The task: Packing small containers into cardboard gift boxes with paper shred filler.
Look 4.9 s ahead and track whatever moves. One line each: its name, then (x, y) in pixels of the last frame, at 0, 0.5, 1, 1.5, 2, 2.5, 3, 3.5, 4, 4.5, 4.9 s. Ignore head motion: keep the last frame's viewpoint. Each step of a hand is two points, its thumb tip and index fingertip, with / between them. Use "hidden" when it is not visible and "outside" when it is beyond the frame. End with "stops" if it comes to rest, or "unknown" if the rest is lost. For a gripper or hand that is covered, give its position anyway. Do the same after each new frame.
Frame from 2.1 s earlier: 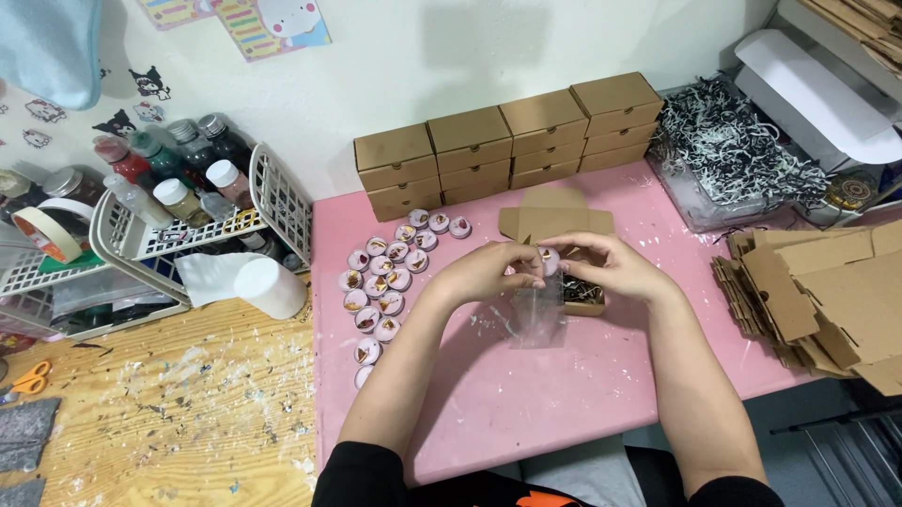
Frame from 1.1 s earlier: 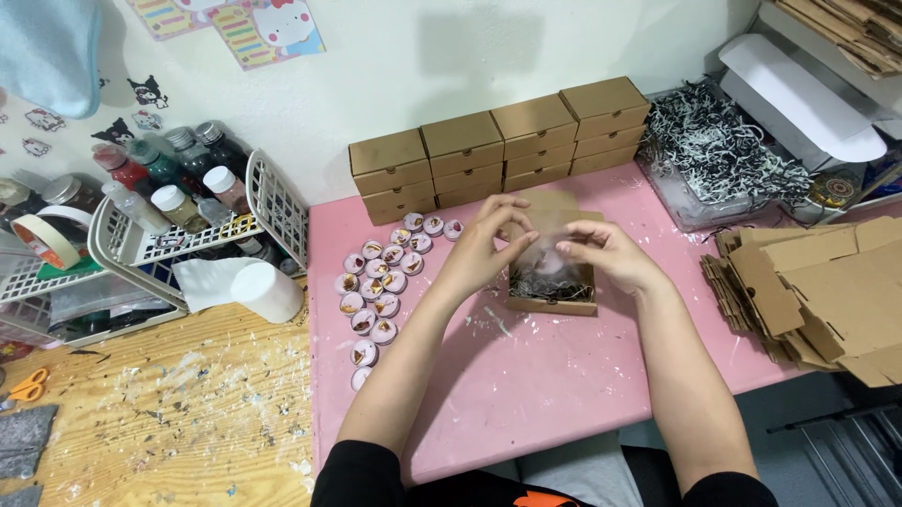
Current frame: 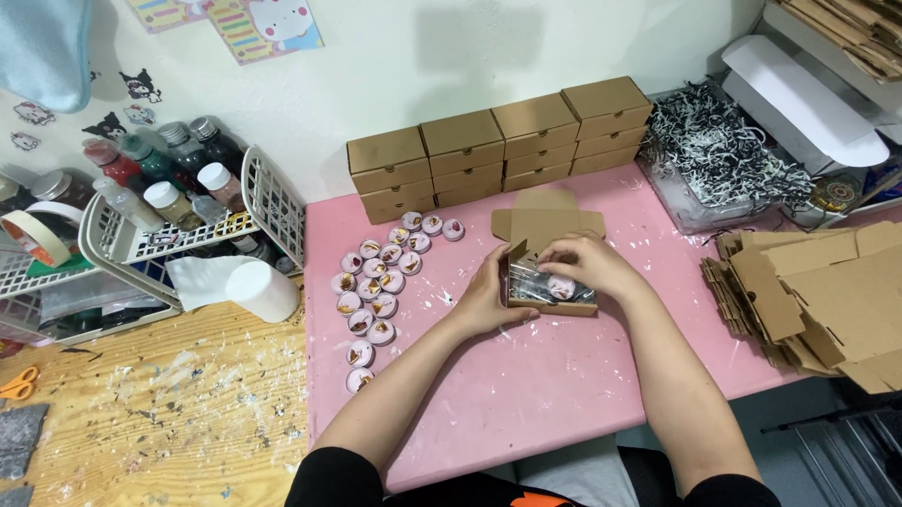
brown cardboard gift box: (551, 282) (551, 281) (545, 272) (541, 259) (525, 251) (523, 251) (521, 254) (521, 253) (522, 251) (520, 251) (512, 237)
left hand: (536, 319)/(505, 242) (538, 319)/(501, 243) (534, 316)/(506, 244) (531, 297)/(475, 237) (511, 278)/(479, 236) (492, 262)/(478, 234) (510, 279)/(469, 235) (484, 265)/(476, 239) (495, 261)/(479, 243) (489, 262)/(476, 242) (485, 254)/(471, 230)
right hand: (543, 271)/(544, 262) (557, 282)/(561, 233) (570, 244)/(572, 243) (572, 234)/(603, 188) (535, 266)/(552, 213) (562, 226)/(551, 224) (550, 269)/(541, 230) (547, 267)/(541, 229) (549, 266)/(542, 229) (547, 263)/(544, 242) (549, 247)/(551, 208)

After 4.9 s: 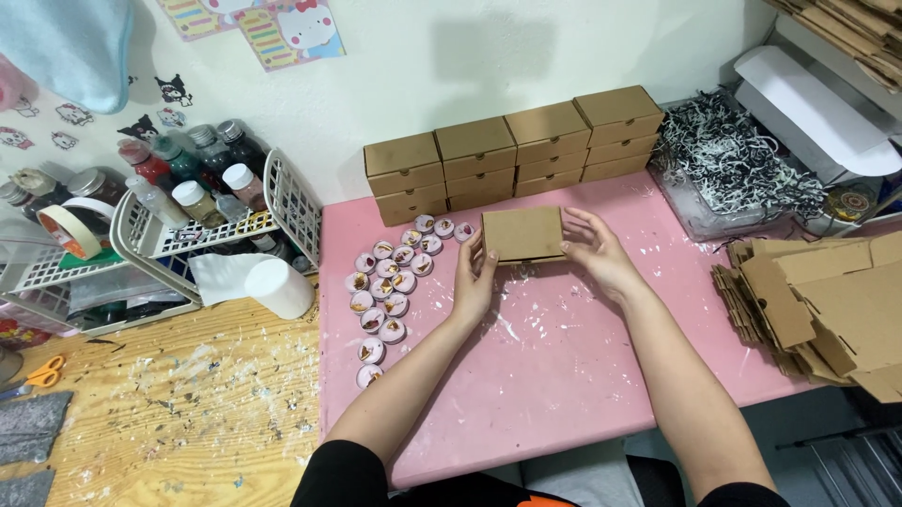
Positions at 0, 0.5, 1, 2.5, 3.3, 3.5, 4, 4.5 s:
brown cardboard gift box: (523, 237) (519, 223) (415, 132) stops
brown cardboard gift box: (837, 299) (837, 299) (837, 299) outside (579, 251) (574, 251) (586, 282) (569, 293)
left hand: (496, 253)/(483, 229) (520, 254)/(464, 192) (425, 170)/(367, 120) (784, 307)/(789, 262) (503, 277)/(494, 248) (514, 284)/(502, 255) (516, 290)/(520, 263) (546, 330)/(518, 269)
right hand: (560, 248)/(562, 210) (564, 224)/(560, 210) (587, 118)/(609, 84) (807, 309)/(809, 293) (580, 328)/(570, 313) (580, 332)/(574, 319) (644, 298)/(650, 274) (611, 350)/(603, 270)

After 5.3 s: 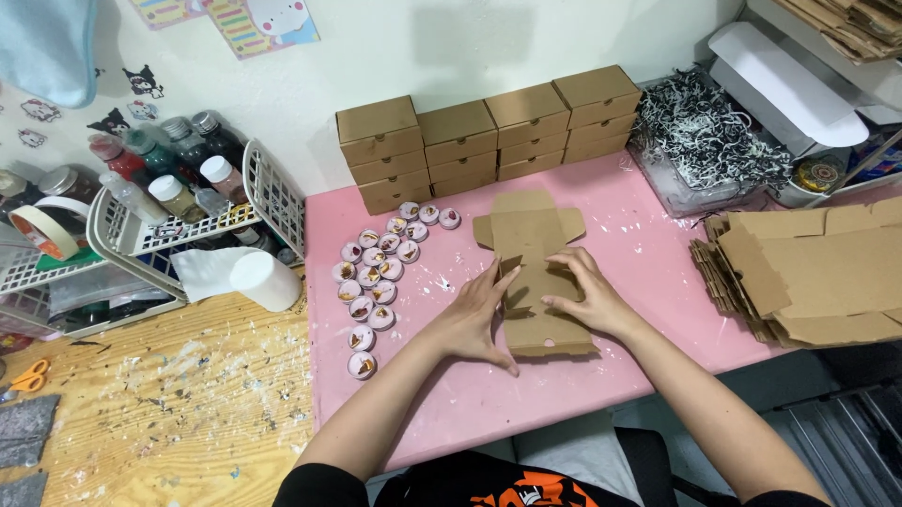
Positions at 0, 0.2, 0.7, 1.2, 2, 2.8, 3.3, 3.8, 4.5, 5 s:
brown cardboard gift box: (538, 282) (540, 275) (540, 266) (539, 259) (558, 255) stops
bunch of black and white paper shreds: hidden hidden hidden hidden (737, 121) (706, 156) (588, 128) (559, 169) (543, 177) (549, 205)
left hand: (515, 375)/(517, 267) (522, 332)/(506, 261) (524, 312)/(518, 304) (518, 300)/(510, 295) (555, 250)/(546, 214) (689, 150)/(699, 129) (570, 130)/(566, 115) (548, 162)/(549, 148) (533, 172)/(534, 159) (543, 193)/(548, 172)
right hand: (543, 304)/(548, 259) (562, 277)/(547, 259) (551, 323)/(560, 309) (559, 286)/(557, 264) (751, 127)/(763, 118) (711, 178)/(722, 160) (745, 157)/(783, 124) (604, 192)/(596, 160) (628, 200)/(637, 182) (577, 249)/(569, 180)

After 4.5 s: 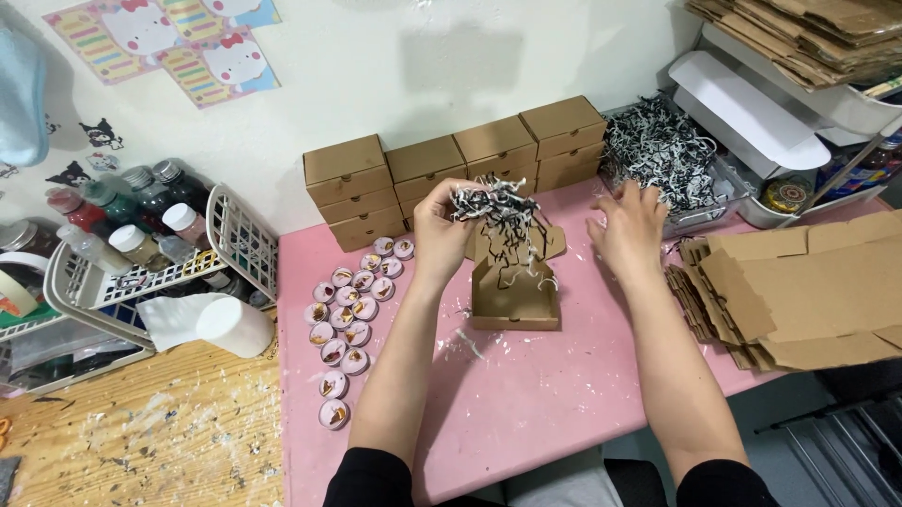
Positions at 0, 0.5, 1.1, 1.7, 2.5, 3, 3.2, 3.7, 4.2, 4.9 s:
brown cardboard gift box: (514, 293) (514, 293) (514, 293) (514, 293) (514, 293) (511, 291) (511, 291) (530, 278) (545, 271) (534, 275)
bunch of black and white paper shreds: (498, 211) (508, 236) (509, 271) (507, 287) (522, 297) (519, 295) (522, 295) (539, 281) (557, 272) (538, 281)
left hand: (488, 206)/(487, 194) (501, 225)/(504, 205) (490, 261)/(500, 246) (493, 276)/(501, 262) (507, 314)/(513, 298) (512, 279)/(515, 267) (518, 298)/(524, 274) (517, 298)/(525, 268) (564, 304)/(546, 281) (511, 305)/(519, 303)
right hand: (590, 227)/(598, 209) (539, 280)/(528, 211) (527, 287)/(518, 239) (525, 288)/(512, 264) (529, 299)/(526, 287) (603, 240)/(590, 216) (616, 257)/(597, 220) (575, 234)/(581, 219) (594, 199)/(596, 200) (665, 204)/(660, 201)

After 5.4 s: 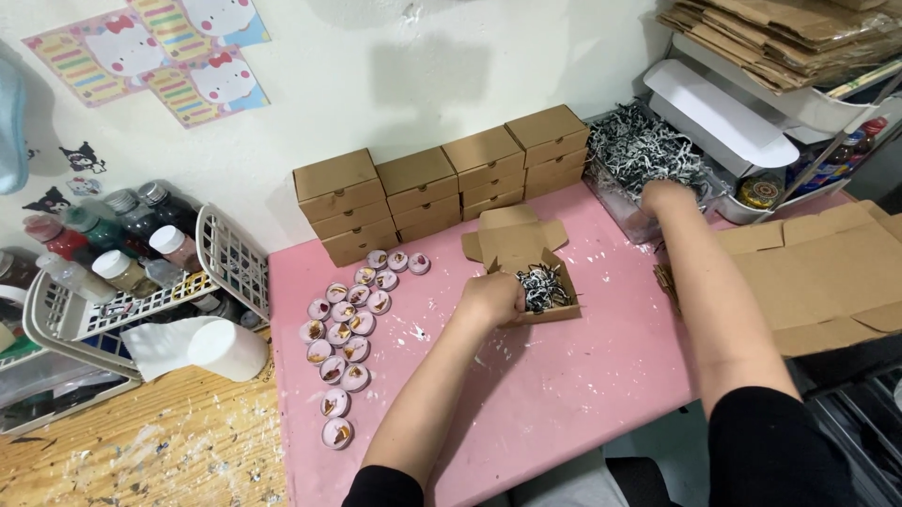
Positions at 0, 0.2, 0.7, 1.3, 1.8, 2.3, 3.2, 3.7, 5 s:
clear plastic bag: hidden (644, 215) (633, 185) (490, 347) (477, 342) (472, 359) (362, 253) (357, 262) (482, 347)
small round lilac container: (378, 301) (378, 301) (378, 301) (378, 301) (378, 301) (378, 301) (378, 301) (384, 299) (484, 306)
left hand: (511, 318)/(516, 313) (514, 320)/(518, 314) (518, 311)/(511, 286) (484, 313)/(484, 289) (473, 316)/(469, 299) (476, 322)/(476, 307) (350, 252)/(343, 251) (344, 253)/(339, 252) (472, 334)/(480, 327)
right hand: (627, 224)/(651, 204) (636, 215)/(652, 202) (652, 192)/(640, 178) (501, 311)/(506, 277) (486, 316)/(476, 308) (492, 317)/(487, 316) (407, 340)/(408, 313) (382, 319)/(390, 292) (493, 297)/(481, 287)

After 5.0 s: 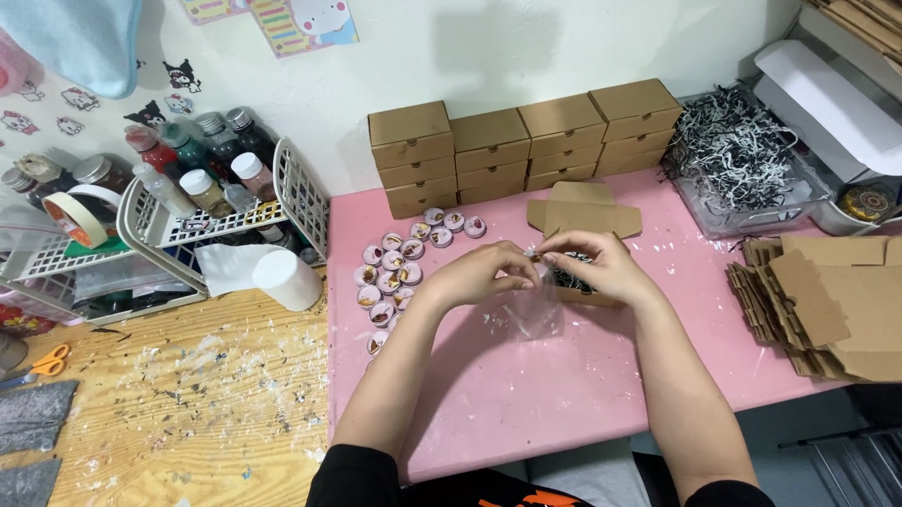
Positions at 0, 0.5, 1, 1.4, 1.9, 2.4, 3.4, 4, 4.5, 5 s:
bunch of black and white paper shreds: (574, 275) (574, 275) (574, 275) (574, 275) (574, 275) (603, 258) (596, 251) (584, 263) stops
clear plastic bag: (534, 306) (527, 283) (591, 215) (589, 256) (606, 215) (620, 207) (620, 203) (587, 251) (589, 264) (590, 263)
small round lilac container: (541, 266) (540, 280) (611, 230) (618, 257) (625, 230) (636, 222) (635, 220) (604, 255) (609, 270) (606, 270)
left hand: (526, 292)/(535, 286) (529, 252)/(534, 246) (564, 265)/(529, 221) (575, 300)/(544, 229) (570, 295)/(556, 231) (569, 277)/(559, 235) (628, 299)/(611, 282) (529, 234)/(535, 225) (579, 282)/(547, 227) (576, 303)/(548, 234)
right hand: (552, 259)/(541, 248) (558, 276)/(545, 252) (624, 221)/(624, 201) (622, 246)/(617, 231) (633, 220)/(633, 214) (648, 209)/(650, 204) (650, 206)/(651, 203) (609, 240)/(607, 227) (606, 259)/(606, 249) (633, 234)/(635, 234)

